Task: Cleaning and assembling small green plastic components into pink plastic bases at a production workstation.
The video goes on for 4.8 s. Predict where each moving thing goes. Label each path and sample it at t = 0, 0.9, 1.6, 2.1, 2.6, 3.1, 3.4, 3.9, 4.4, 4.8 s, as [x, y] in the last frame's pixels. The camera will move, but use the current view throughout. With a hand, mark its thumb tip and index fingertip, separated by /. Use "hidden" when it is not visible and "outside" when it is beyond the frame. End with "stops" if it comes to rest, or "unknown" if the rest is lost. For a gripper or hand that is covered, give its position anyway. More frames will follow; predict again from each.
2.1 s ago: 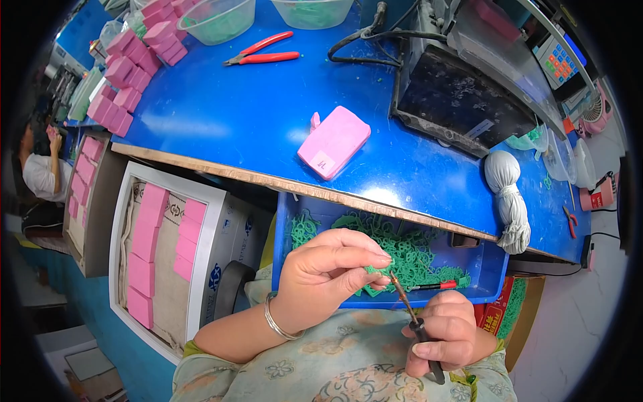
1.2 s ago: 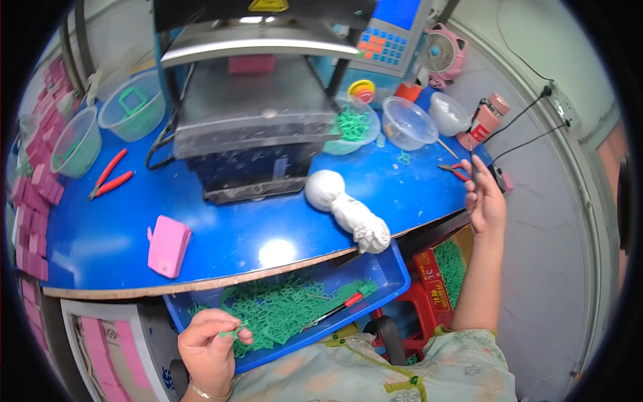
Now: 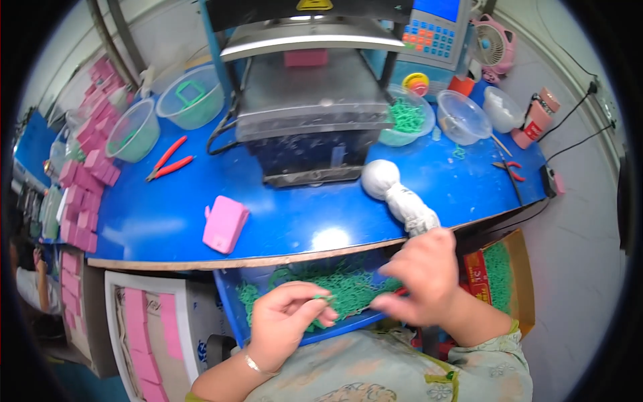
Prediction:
pink rubber mold: [225, 224] [279, 252] [260, 293] [276, 302] [286, 300] [284, 307] [293, 311] [288, 316] [290, 318] [295, 318]
white cloth powder pouch: [400, 198] [400, 198] [394, 201] [299, 275] [351, 214] stops
left hand: [317, 303]/[322, 294] [274, 261]/[252, 218] [208, 261]/[254, 267] [240, 263]/[282, 263] [241, 270]/[292, 275] [236, 277]/[266, 269] [265, 299]/[260, 280] [274, 290]/[274, 282] [279, 298]/[276, 284] [291, 312]/[288, 295]
right hand: [385, 287]/[398, 267] [313, 272]/[301, 235] [391, 224]/[414, 203] [311, 302]/[323, 271] [294, 296]/[299, 275] [282, 296]/[277, 271] [282, 293]/[271, 280] [284, 322]/[294, 309] [292, 317]/[290, 304] [301, 303]/[296, 294]

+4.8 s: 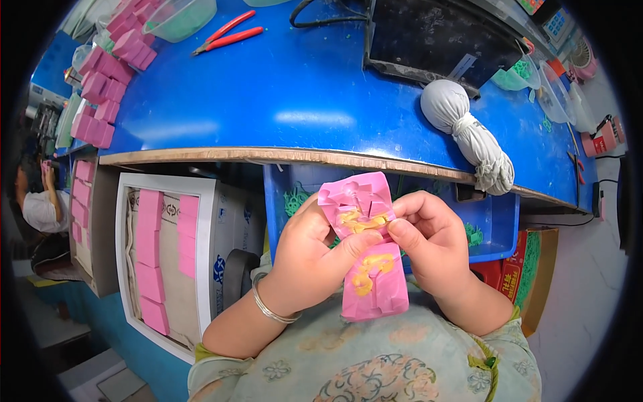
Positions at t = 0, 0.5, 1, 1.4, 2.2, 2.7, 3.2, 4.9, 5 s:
pink rubber mold: [367, 246] [368, 246] [373, 246] [372, 243] [375, 244] [384, 241] [382, 244] [393, 247] [393, 247]
left hand: [372, 238]/[370, 213] [369, 237]/[370, 214] [371, 239]/[371, 213] [371, 235]/[371, 212] [373, 235]/[373, 211] [359, 217]/[359, 198] [360, 223]/[349, 202] [373, 238]/[368, 211] [373, 238]/[368, 211]
right hand: [395, 228]/[388, 214] [391, 228]/[385, 216] [391, 225]/[385, 213] [387, 228]/[384, 212] [389, 221]/[384, 205] [388, 218]/[385, 204] [384, 225]/[384, 212] [389, 232]/[397, 203] [389, 233]/[396, 203]

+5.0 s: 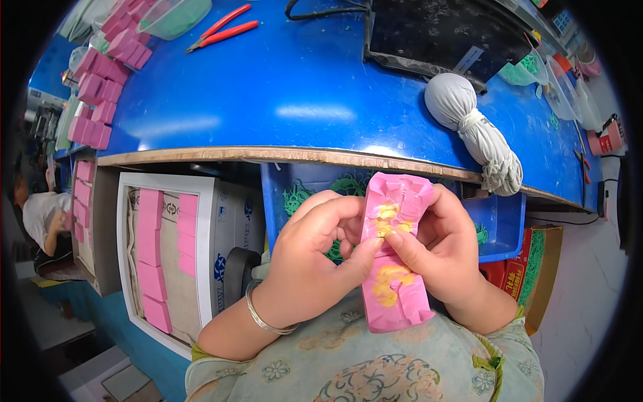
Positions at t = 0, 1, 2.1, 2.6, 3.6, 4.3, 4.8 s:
pink rubber mold: [395, 251] [397, 248] [374, 250] [375, 250] [386, 229] [343, 139] [260, 92]
clear plastic plate: hidden hidden hidden hidden outside outside [510, 41]
left hand: [374, 240]/[368, 212] [370, 244]/[369, 221] [358, 229]/[359, 200] [361, 229]/[359, 200] [371, 245]/[380, 198] [348, 137]/[323, 90] [302, 125]/[259, 59]

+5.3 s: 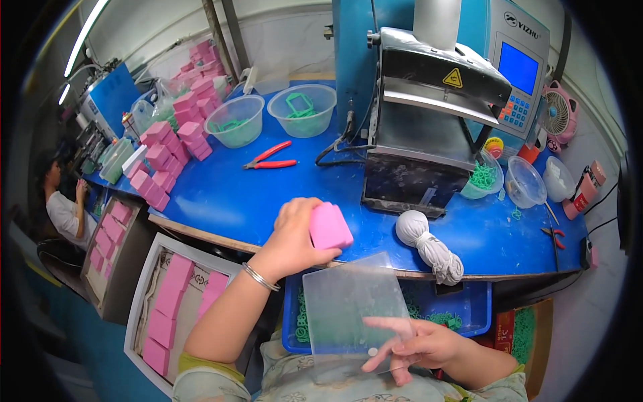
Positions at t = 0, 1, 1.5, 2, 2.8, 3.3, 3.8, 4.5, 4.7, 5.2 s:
pink rubber mold: [323, 226] [365, 267] [442, 144] [428, 112] hidden hidden hidden hidden hidden hidden
clear plastic plate: [357, 315] [363, 300] [437, 205] [426, 139] [424, 161] [420, 161] [416, 152] hidden hidden hidden
pink rubber mold: [341, 231] [324, 215] [323, 218] [322, 219] [322, 217] [319, 219] [282, 217] [204, 333] stops
left hand: [338, 256]/[326, 201] [329, 285]/[324, 241] [334, 232]/[307, 196] [332, 234]/[310, 197] [331, 229]/[304, 191] [320, 226]/[280, 186] [292, 231]/[257, 189] [208, 340]/[198, 332] [194, 300]/[175, 286] [191, 273]/[169, 262]
right hand: [396, 345]/[367, 322] [393, 345]/[369, 310] [504, 237]/[451, 206] [478, 161]/[452, 167] [465, 165]/[448, 187] [464, 164]/[449, 189] [463, 155]/[448, 175] [487, 157]/[476, 166] [494, 163]/[480, 173] [501, 170]/[484, 177]

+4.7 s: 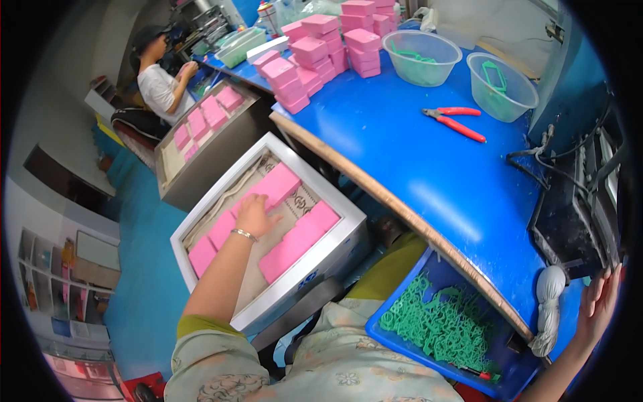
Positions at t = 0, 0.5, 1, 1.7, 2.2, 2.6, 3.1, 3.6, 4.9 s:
pink rubber mold: [323, 216] [323, 216] [324, 215] [521, 332] [502, 337] [477, 327] [470, 355] [467, 338] [481, 343]
small green molded piece: hidden hidden hidden hidden [474, 323] [457, 282] [467, 328] [464, 321] [470, 321]
left hand: [280, 220]/[264, 196] [288, 189]/[268, 168] [333, 221]/[317, 200] [473, 361]/[503, 304] [466, 327]/[480, 297] [422, 234]/[473, 274] [459, 289]/[489, 306] [451, 276]/[478, 305] [453, 289]/[482, 307]

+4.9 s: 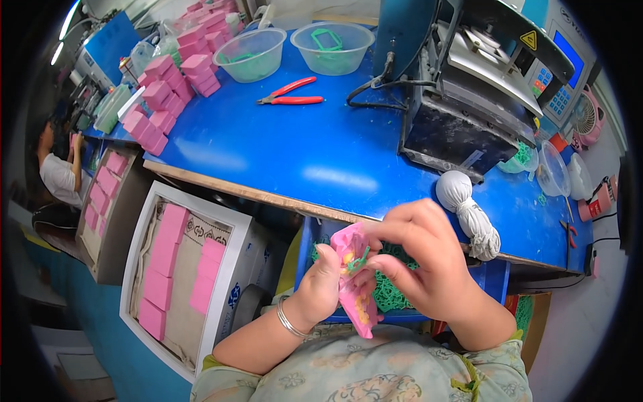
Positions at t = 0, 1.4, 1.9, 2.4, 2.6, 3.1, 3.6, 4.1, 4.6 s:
pink rubber mold: [355, 278] [349, 258] [362, 272] [364, 276] [365, 276] [365, 276] [365, 277] stops
small green molded piece: [357, 262] [375, 267] [362, 271] [371, 275] [373, 276] [377, 279] [377, 277] [375, 276] [380, 275]
left hand: [316, 241]/[378, 245] [364, 278]/[367, 259] [365, 275]/[364, 259] [366, 280]/[371, 260] [367, 279]/[372, 259] [357, 276]/[367, 263] [361, 277]/[365, 265] stops
right hand: [373, 265]/[375, 239] [392, 262]/[401, 251] [384, 268]/[392, 250] [382, 283]/[391, 269] [385, 285]/[392, 273] [393, 284]/[397, 272] [398, 281]/[399, 268] [393, 271]/[391, 262] [388, 270]/[383, 266]

